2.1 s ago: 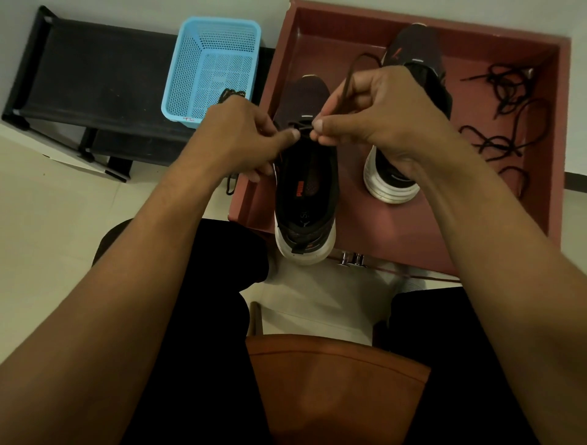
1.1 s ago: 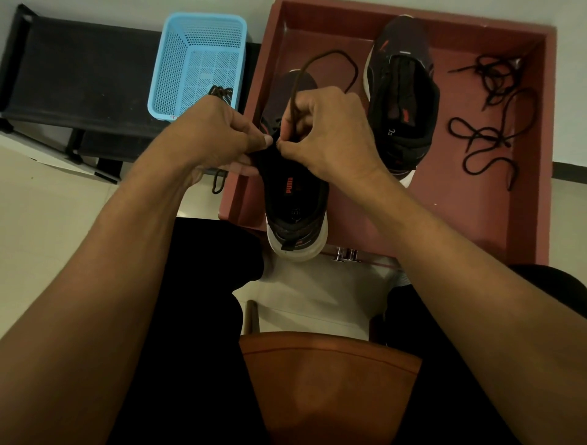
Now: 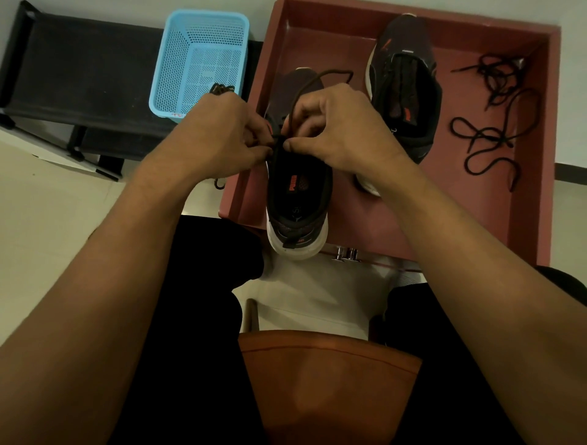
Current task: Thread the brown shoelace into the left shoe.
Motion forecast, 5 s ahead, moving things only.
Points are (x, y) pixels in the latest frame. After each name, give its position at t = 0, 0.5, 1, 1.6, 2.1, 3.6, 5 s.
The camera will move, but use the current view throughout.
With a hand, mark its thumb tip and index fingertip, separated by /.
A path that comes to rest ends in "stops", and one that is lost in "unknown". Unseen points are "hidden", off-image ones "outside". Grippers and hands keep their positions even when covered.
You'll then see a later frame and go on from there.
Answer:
brown shoelace: (289, 119) (284, 130) (267, 142) (268, 142) (283, 134) (288, 132) (292, 116)
left hand: (268, 148)/(269, 141) (270, 149)/(272, 137) (250, 156)/(254, 151) (243, 150)/(243, 147) (275, 135)/(277, 130) (261, 143)/(259, 130) (255, 99)/(265, 88)
right hand: (286, 147)/(291, 137) (285, 146)/(289, 141) (283, 146)/(289, 141) (284, 146)/(291, 137) (298, 160)/(297, 150) (310, 129)/(317, 122) (339, 97)/(330, 114)

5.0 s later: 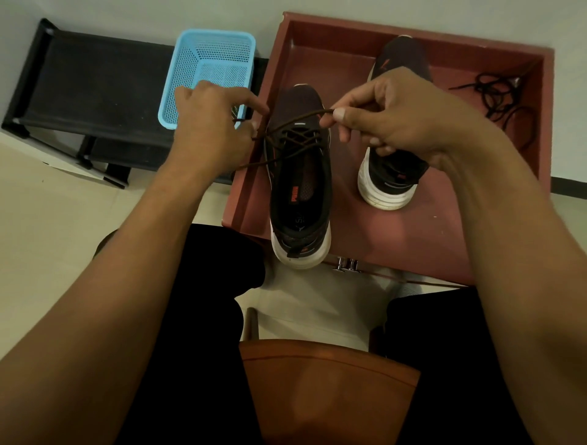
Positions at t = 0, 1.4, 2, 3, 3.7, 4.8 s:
brown shoelace: (293, 130) (310, 141) (313, 143) (308, 147) (303, 147) (298, 152)
left hand: (258, 114)/(269, 103) (312, 152)/(306, 151) (316, 153)/(309, 155) (293, 163)/(294, 145) (292, 158)/(244, 126) (272, 159)/(249, 177)
right hand: (338, 113)/(330, 129) (330, 176)/(326, 164) (330, 177)/(328, 163) (332, 166)/(333, 177) (340, 189)/(342, 191) (330, 162)/(327, 170)

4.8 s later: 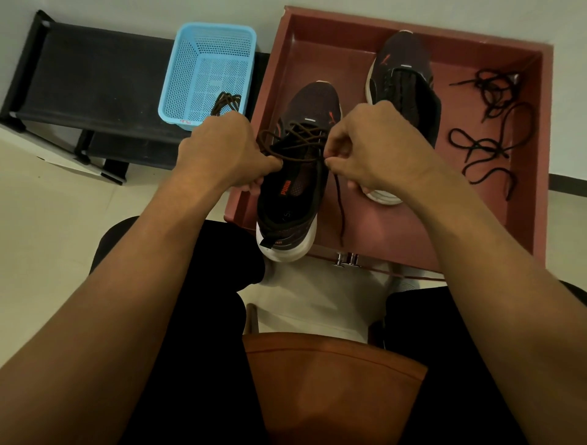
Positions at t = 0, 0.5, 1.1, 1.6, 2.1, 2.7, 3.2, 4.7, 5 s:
brown shoelace: (303, 147) (308, 146) (313, 147) (318, 150) (334, 139) (323, 147) (302, 144) (286, 153) (286, 157)
left hand: (276, 154)/(253, 171) (277, 152)/(254, 173) (276, 154)/(257, 173) (291, 163)/(260, 166) (331, 154)/(334, 161) (314, 169)/(288, 191) (309, 128)/(278, 163) (270, 159)/(275, 158) (265, 162)/(264, 165)
right hand: (334, 157)/(331, 165) (334, 167)/(335, 165) (356, 187)/(351, 175) (350, 164)/(347, 160) (345, 121)/(337, 119) (373, 112)/(363, 109) (292, 151)/(292, 133) (280, 166)/(294, 140) (292, 173)/(293, 147)

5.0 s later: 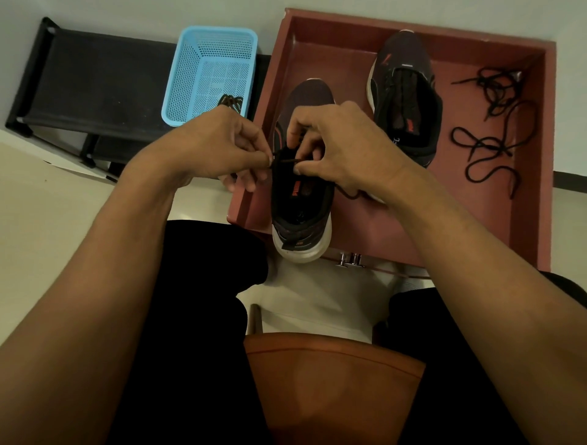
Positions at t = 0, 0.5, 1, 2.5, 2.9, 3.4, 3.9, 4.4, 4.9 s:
brown shoelace: (286, 159) (274, 156) (288, 149) (305, 145) (301, 145) (298, 146) (288, 143) (280, 145) (304, 139)
left hand: (266, 164)/(264, 167) (253, 177)/(249, 178) (282, 164)/(280, 139) (280, 165)/(280, 160) (266, 167)/(262, 169) (270, 147)/(269, 142) (277, 104)/(258, 135) (274, 92)/(276, 100) (296, 113)/(292, 84)
right hand: (292, 174)/(293, 149) (293, 181)/(301, 163) (295, 172)/(302, 164) (318, 164)/(330, 127) (329, 168)/(333, 138) (321, 153)/(331, 139) (303, 140)/(305, 143) (292, 169)/(293, 176) (334, 115)/(335, 118)

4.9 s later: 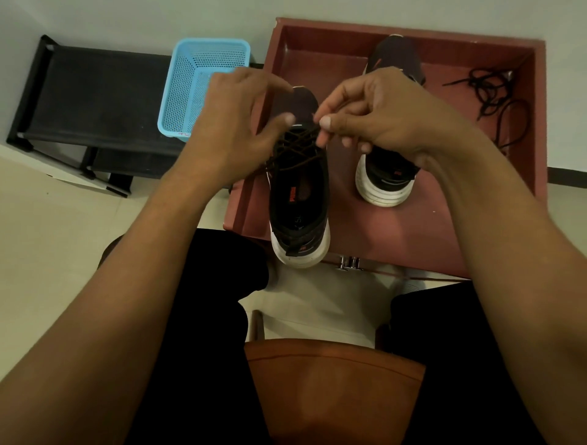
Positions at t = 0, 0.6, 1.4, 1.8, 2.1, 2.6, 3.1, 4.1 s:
brown shoelace: (297, 145) (312, 147) (309, 148) (303, 146) stops
left hand: (289, 120)/(284, 92) (310, 152)/(303, 150) (313, 164)/(306, 162) (307, 168)/(299, 165) (309, 163)/(301, 161) (307, 162)/(299, 162) (311, 168)/(303, 167) (310, 169)/(301, 169)
right hand: (326, 121)/(327, 123) (323, 176)/(335, 173) (326, 177)/(325, 173) (323, 178)/(321, 174) stops

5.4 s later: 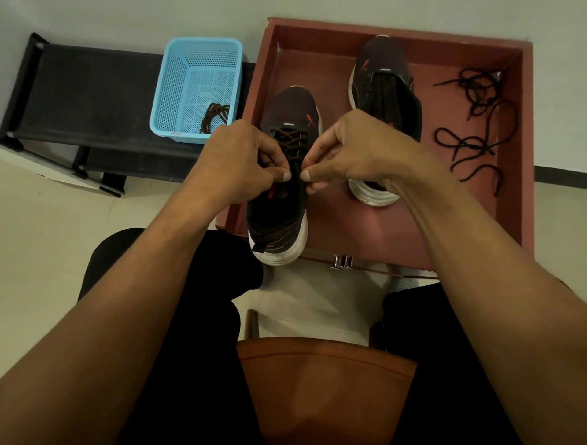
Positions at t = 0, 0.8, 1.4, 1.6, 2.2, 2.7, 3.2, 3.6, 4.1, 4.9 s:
left hand: (291, 173)/(288, 169) (293, 170)/(288, 167) (297, 172)/(291, 172) (295, 172)/(289, 171) (296, 168)/(291, 161) (280, 175)/(278, 154) (267, 184)/(232, 161) (276, 166)/(227, 181) (260, 180)/(236, 196) (259, 182)/(240, 197)
right hand: (305, 182)/(309, 176) (316, 182)/(311, 175) (311, 181)/(309, 174) (307, 180)/(308, 173) (307, 173)/(305, 172) (312, 173)/(309, 167) (318, 169)/(321, 179) (324, 194)/(325, 192) (334, 199)/(336, 194) (342, 193)/(339, 189)

